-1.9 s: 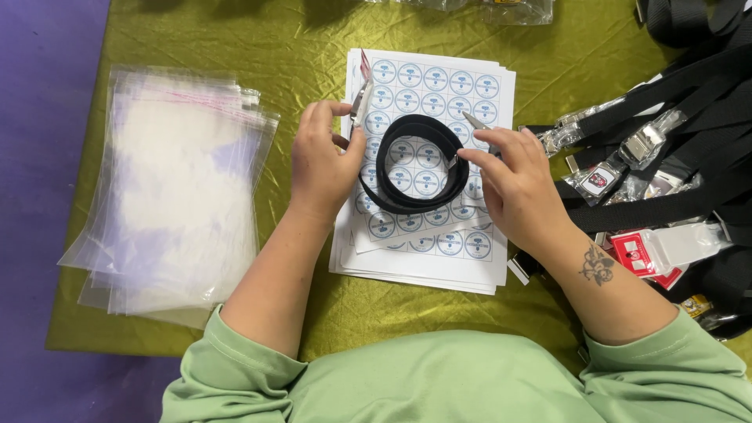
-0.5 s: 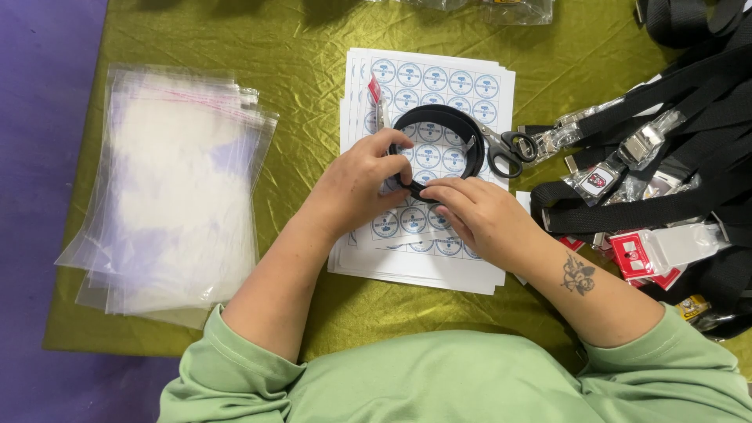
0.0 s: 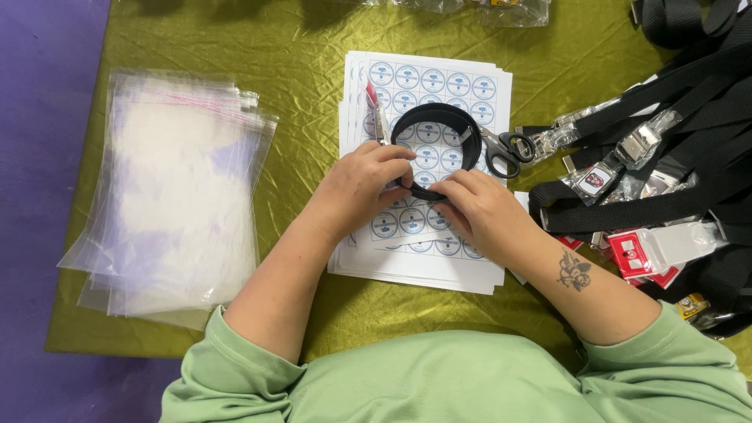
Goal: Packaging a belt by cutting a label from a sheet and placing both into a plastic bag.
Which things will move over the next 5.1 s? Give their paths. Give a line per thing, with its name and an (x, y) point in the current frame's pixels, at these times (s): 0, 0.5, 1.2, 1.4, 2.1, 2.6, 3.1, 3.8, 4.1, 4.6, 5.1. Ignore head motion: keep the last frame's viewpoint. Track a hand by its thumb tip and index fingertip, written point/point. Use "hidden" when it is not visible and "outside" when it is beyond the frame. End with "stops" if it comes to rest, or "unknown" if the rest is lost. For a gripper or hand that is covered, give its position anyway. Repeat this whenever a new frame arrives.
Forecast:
clear plastic bag: (179, 190) (179, 190) (179, 190) (179, 190) (179, 190) (179, 190) (179, 190) (179, 190) (179, 190) (174, 194) (174, 136)
left hand: (400, 189)/(402, 186) (395, 183)/(397, 180) (401, 183)/(406, 182) (385, 172)/(385, 174) (405, 180)/(418, 171) (382, 174)/(412, 144) (399, 171)/(410, 139) (393, 184)/(417, 144) (401, 175)/(407, 162) (209, 124)/(152, 106) (232, 99)/(198, 57)
right hand: (438, 203)/(433, 187) (447, 201)/(462, 187) (459, 194)/(449, 185) (466, 194)/(463, 183) (463, 189)/(440, 184) (491, 174)/(467, 178) (452, 190)/(455, 176) (461, 178)/(462, 171) (447, 202)/(454, 171) (456, 185)/(459, 171) (455, 186)/(458, 173)

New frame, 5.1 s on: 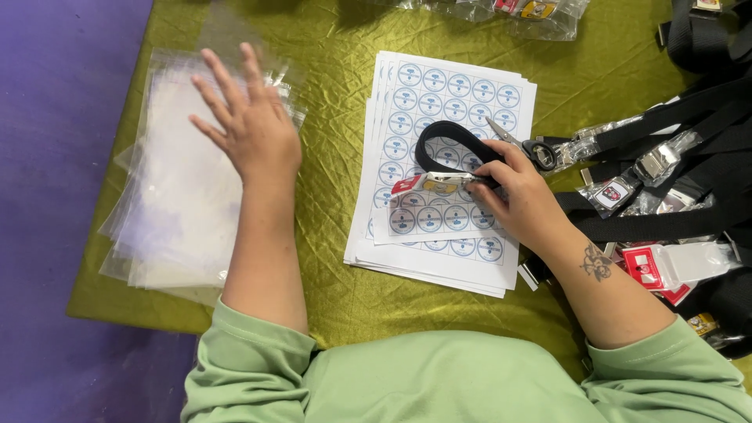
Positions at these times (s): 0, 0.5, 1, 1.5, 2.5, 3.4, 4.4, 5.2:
black belt with yellow buckle and red tag: (454, 159) (480, 139) (460, 161) (532, 127) (522, 130) (511, 137) (493, 169) (484, 156)
clear plastic bag: (211, 118) (359, 120) (359, 120) (361, 119) (374, 106) (364, 100) (419, 98) (451, 110)
left hand: (267, 87)/(238, 44) (462, 186)/(424, 93) (460, 177)/(444, 122) (450, 165)/(429, 123) (409, 149)/(418, 134) (389, 144)/(405, 129) (429, 162)/(466, 133) (472, 198)/(518, 179)
right hand: (474, 189)/(478, 176) (503, 168)/(512, 167) (484, 195)/(490, 183) (542, 145)/(535, 144) (534, 149)/(529, 145) (524, 155)/(520, 151) (514, 159)/(499, 182) (510, 166)/(503, 173)

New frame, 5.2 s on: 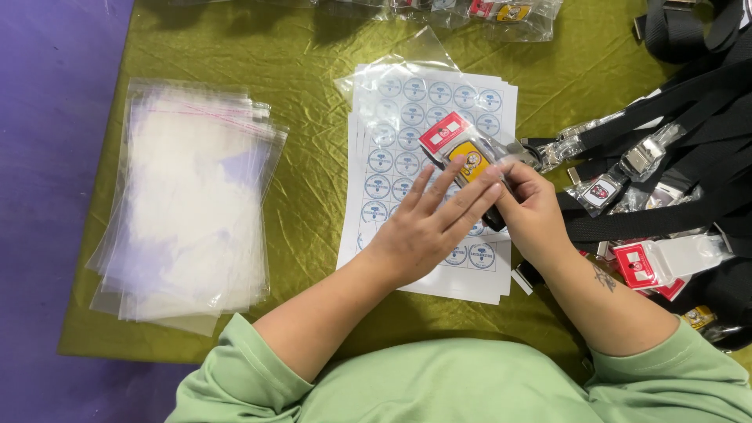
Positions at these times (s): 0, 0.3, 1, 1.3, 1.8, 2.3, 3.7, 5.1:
black belt with yellow buckle and red tag: (468, 165) (465, 160) (473, 159) (444, 180) (449, 175) (438, 170) (440, 170) (448, 164)
clear plastic bag: (429, 123) (424, 117) (441, 122) (420, 151) (450, 181) (447, 181) (453, 179) (459, 184)
left hand: (457, 209)/(499, 189) (466, 219)/(510, 197) (421, 179)/(321, 117) (431, 173)/(426, 142) (489, 238)/(473, 200) (429, 177)/(424, 151) (401, 155)/(386, 125) (413, 168)/(403, 134)
right hand: (494, 173)/(488, 180) (497, 171)/(493, 181) (496, 164)/(473, 162) (461, 211)/(460, 195) (457, 205)/(465, 186) (437, 223)/(440, 177) (443, 226)/(445, 213) (451, 217)/(450, 200)

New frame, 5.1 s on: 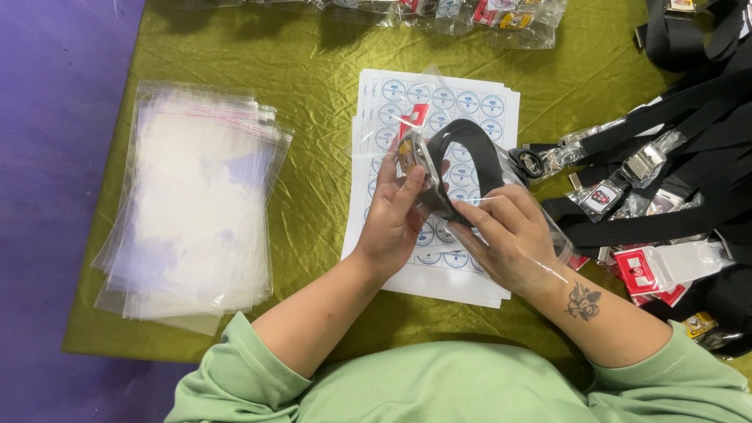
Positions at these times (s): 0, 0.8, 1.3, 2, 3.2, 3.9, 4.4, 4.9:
black belt with yellow buckle and red tag: (454, 168) (459, 172) (452, 174) (442, 164) (435, 164) (447, 163) (435, 163) (437, 165)
clear plastic bag: (464, 188) (495, 218) (475, 194) (482, 188) (459, 176) (476, 182) (454, 170) (450, 170)
left hand: (419, 172)/(409, 138) (427, 173)/(426, 143) (401, 158)/(412, 128) (421, 176)/(422, 138) (405, 166)/(395, 121) (432, 183)/(416, 127) (412, 171)/(399, 125) (416, 178)/(402, 125)
right hand: (456, 221)/(456, 203) (449, 230)/(448, 205) (455, 232)/(442, 213) (452, 217)/(459, 196) (463, 216)/(476, 181) (464, 206)/(466, 188) (468, 211)/(470, 198) (468, 209)/(457, 204)

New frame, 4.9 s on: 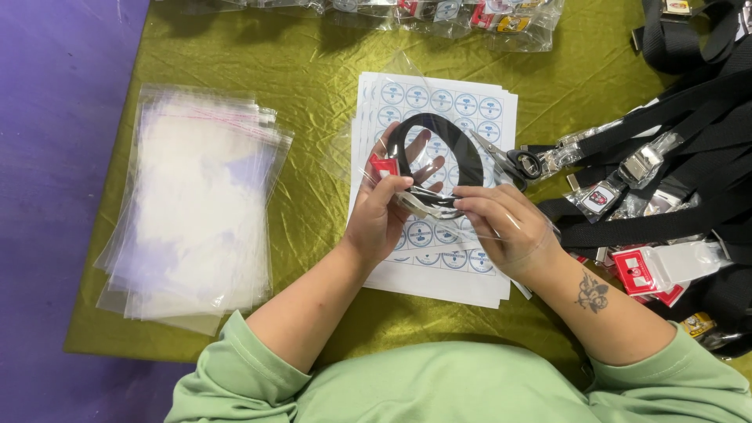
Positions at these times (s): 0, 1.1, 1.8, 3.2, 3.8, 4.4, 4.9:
black belt with yellow buckle and red tag: (434, 166) (427, 160) (385, 125) (427, 145) (424, 108) stops
clear plastic bag: (447, 170) (450, 170) (427, 141) (443, 128) (457, 103) (465, 113) (465, 113)
left hand: (412, 179)/(399, 127) (416, 177)/(406, 129) (375, 146)/(370, 119) (383, 141)/(362, 107) (388, 155)/(384, 159) (378, 162)/(378, 155) (480, 271)/(487, 223)
right hand: (465, 209)/(453, 204) (459, 212)/(455, 187) (578, 183)/(507, 151) (535, 50)/(514, 67) (548, 64)/(529, 73) (523, 149)/(525, 134) (523, 178)/(528, 163)

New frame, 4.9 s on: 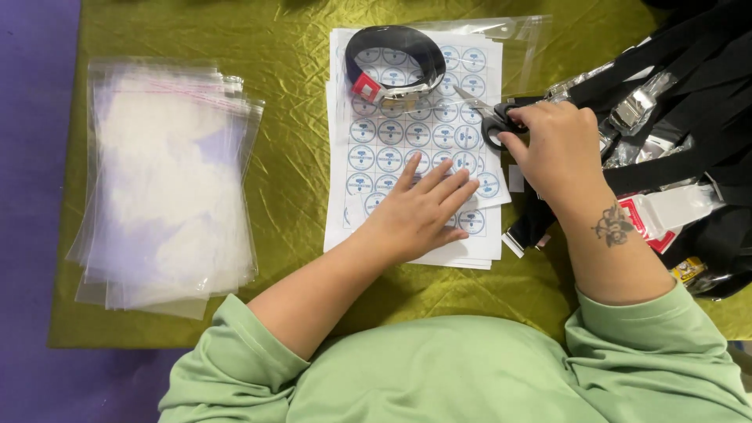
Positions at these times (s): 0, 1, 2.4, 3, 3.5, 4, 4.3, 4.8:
black-handled scissors: (493, 116) (494, 141) (507, 137) (519, 138) (541, 144) (525, 148) (462, 207) (459, 206)
long strip of round blue labels: (417, 202) (377, 211) (369, 208) (364, 202) stops
short piece with two blue labels: hidden (444, 209) (420, 163) (444, 160) (473, 165) (434, 137) (417, 124) (439, 148)
left hand: (467, 235)/(472, 185) (433, 194)/(418, 153) (409, 180)/(394, 157) (418, 156)/(422, 154) (453, 172)/(459, 152) (422, 146)/(421, 144) (408, 137)/(405, 130) (430, 160)/(425, 174)
right hand: (508, 135)/(512, 117) (488, 162)/(492, 141) (488, 158)/(497, 136) (489, 163)/(499, 151) (499, 165)/(511, 154) (495, 172)/(498, 167) (444, 239)/(450, 223) (458, 231)/(430, 198)

